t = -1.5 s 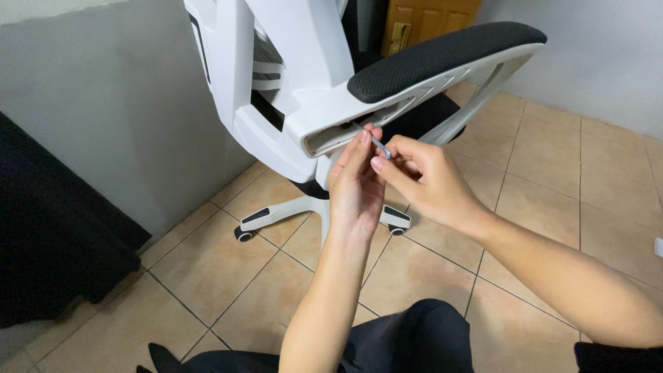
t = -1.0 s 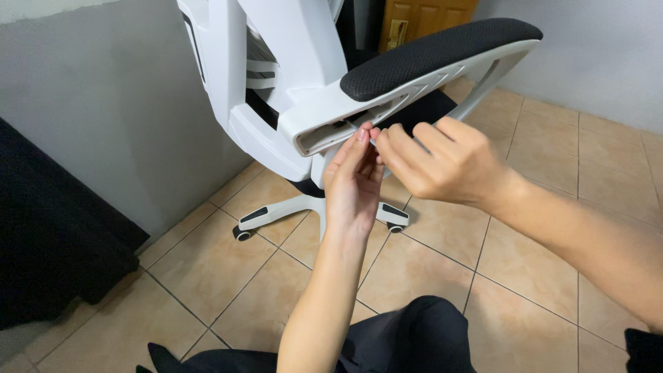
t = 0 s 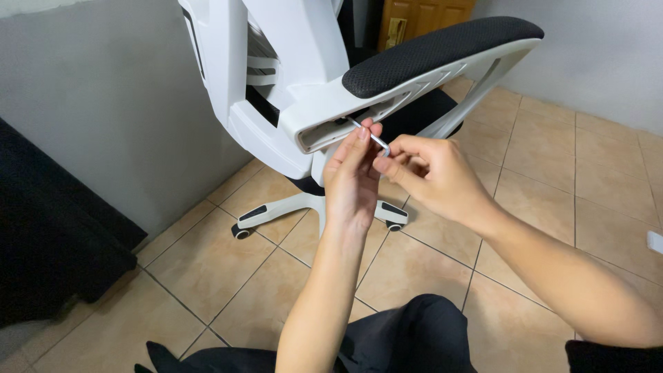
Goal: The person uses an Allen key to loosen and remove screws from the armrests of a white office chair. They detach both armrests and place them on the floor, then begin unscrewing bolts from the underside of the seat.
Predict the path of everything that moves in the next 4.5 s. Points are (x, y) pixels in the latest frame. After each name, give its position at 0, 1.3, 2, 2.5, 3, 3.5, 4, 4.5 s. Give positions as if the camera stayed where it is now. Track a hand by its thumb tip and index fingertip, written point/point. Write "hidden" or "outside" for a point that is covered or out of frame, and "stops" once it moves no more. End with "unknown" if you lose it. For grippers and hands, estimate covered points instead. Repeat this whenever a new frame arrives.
left hand: (361, 133)/(368, 121) (359, 129)/(373, 129) (317, 138)/(277, 86) (316, 142)/(285, 86) stops
right hand: (382, 167)/(386, 168) (377, 142)/(382, 135) (365, 185)/(368, 164) (385, 163)/(379, 158) (383, 159)/(382, 126) (384, 155)/(371, 131) (381, 162)/(383, 125) (404, 155)/(394, 142)

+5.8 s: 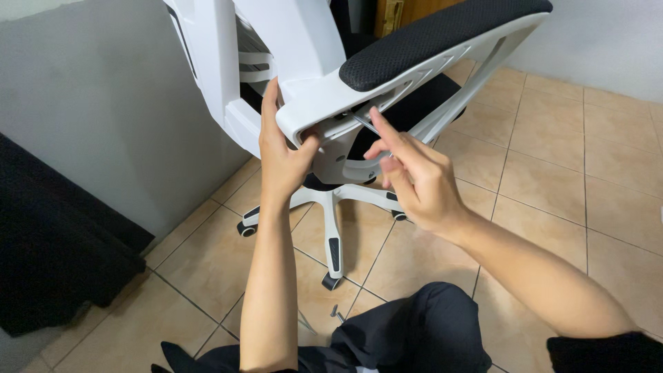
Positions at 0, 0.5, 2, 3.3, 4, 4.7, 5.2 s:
right hand: (380, 152)/(372, 110) (396, 140)/(389, 121) (379, 155)/(367, 113) (385, 142)/(374, 123) (382, 138)/(372, 99) (393, 145)/(375, 126) (396, 137)/(384, 119)

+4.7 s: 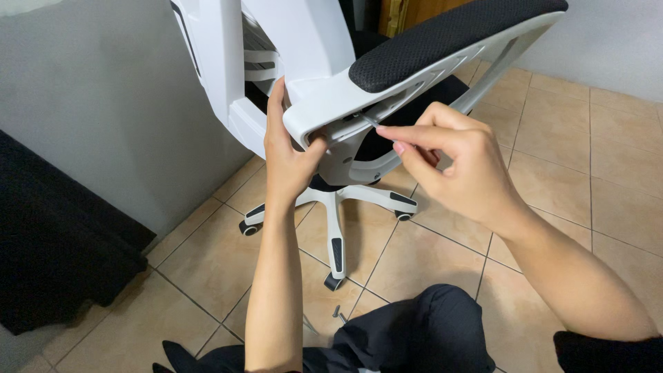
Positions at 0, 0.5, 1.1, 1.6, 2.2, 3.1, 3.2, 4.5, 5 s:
silver Allen key: (377, 125) (390, 127) (403, 130) (393, 147) (403, 146) (396, 157) (399, 156) hidden hidden
white office chair: (338, 108) (339, 107) (339, 107) (341, 109) (344, 109) (345, 109) (346, 109) (360, 118) (349, 110)
silver armrest screw: (358, 114) (358, 114) (358, 114) (365, 116) (372, 117) (374, 117) (375, 117) (388, 108) (383, 112)
left hand: (321, 135)/(285, 76) (321, 135)/(283, 75) (321, 136)/(284, 75) (324, 134)/(287, 78) (328, 140)/(291, 81) (329, 138)/(290, 81) (329, 139)/(291, 81) (329, 127)/(296, 75) (332, 128)/(293, 75)
right hand: (402, 148)/(384, 129) (405, 141)/(393, 122) (403, 132)/(386, 121) (361, 122)/(377, 117) (364, 125)/(378, 118) (369, 118)/(379, 107) (371, 118)/(381, 110) (374, 106)/(383, 103) (375, 116)/(387, 100)

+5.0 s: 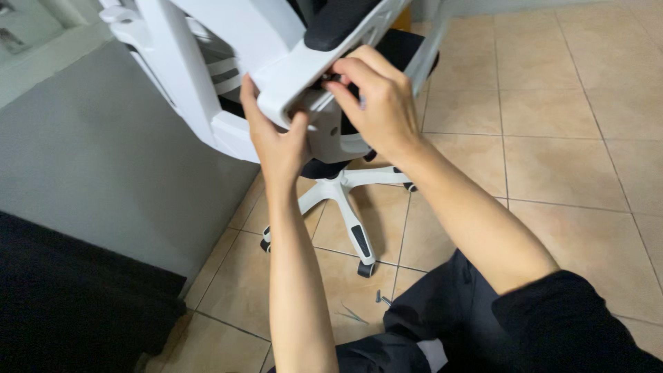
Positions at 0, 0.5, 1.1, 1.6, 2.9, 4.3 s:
silver armrest screw: (328, 76) (328, 73) (329, 73) (334, 69) (383, 260) (363, 269)
right hand: (327, 83)/(332, 64) (329, 73)/(348, 81) (337, 83)/(343, 72) (334, 70)/(343, 69) (374, 264)/(377, 256) (331, 109)/(334, 56)

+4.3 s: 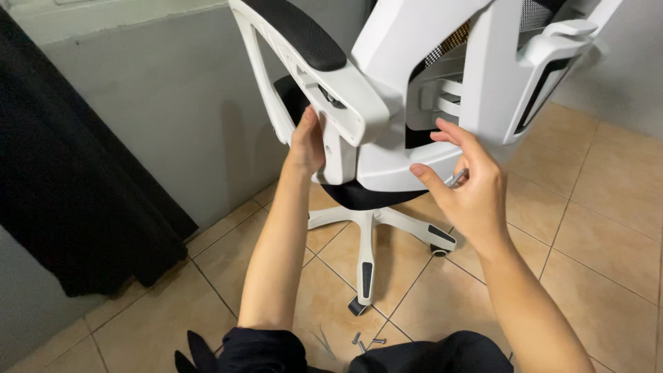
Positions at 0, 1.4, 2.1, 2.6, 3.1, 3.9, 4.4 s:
silver Allen key: (456, 178) (454, 169) (422, 144) (404, 134) (383, 131) (402, 138) (406, 131)
white office chair: (399, 119) (394, 124) (401, 118) (388, 129) (387, 130) (390, 130) (397, 132)
left hand: (313, 111)/(333, 96) (439, 174)/(444, 178) (413, 165)/(412, 162) (398, 155)/(398, 153) (396, 137)/(395, 125) (407, 132)/(406, 124) (403, 129)/(376, 163)
right hand: (415, 166)/(443, 123) (470, 163)/(485, 123) (483, 131)/(506, 47) (460, 140)/(482, 46) (457, 141)/(479, 49) (456, 143)/(483, 55) (451, 146)/(481, 68)

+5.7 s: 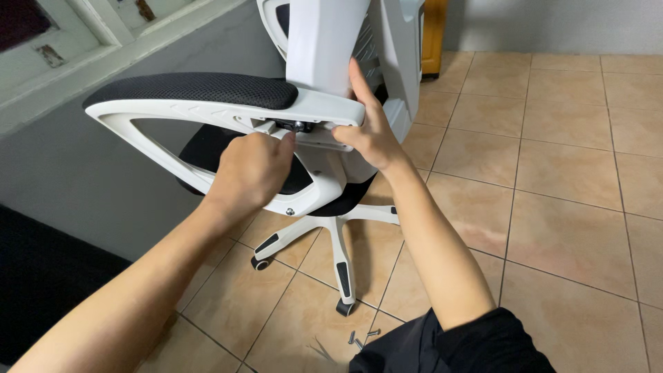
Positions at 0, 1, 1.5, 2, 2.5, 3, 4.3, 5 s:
silver Allen key: (291, 133) (290, 133) (296, 133) (293, 133) (287, 141) (277, 147) (284, 159) (285, 163)
white office chair: (311, 135) (313, 135) (313, 135) (312, 134) (305, 138) (298, 140) (310, 147) (310, 149)
silver armrest screw: (299, 126) (304, 125) (303, 125) (300, 126) (287, 135) (290, 149) (314, 166) (312, 172)
left hand: (292, 142)/(274, 177) (261, 144)/(255, 138) (272, 144)/(266, 136) (290, 136)/(289, 163) (306, 185)/(252, 176) (257, 128)/(271, 170) (279, 190)/(242, 189) (270, 182)/(247, 182)

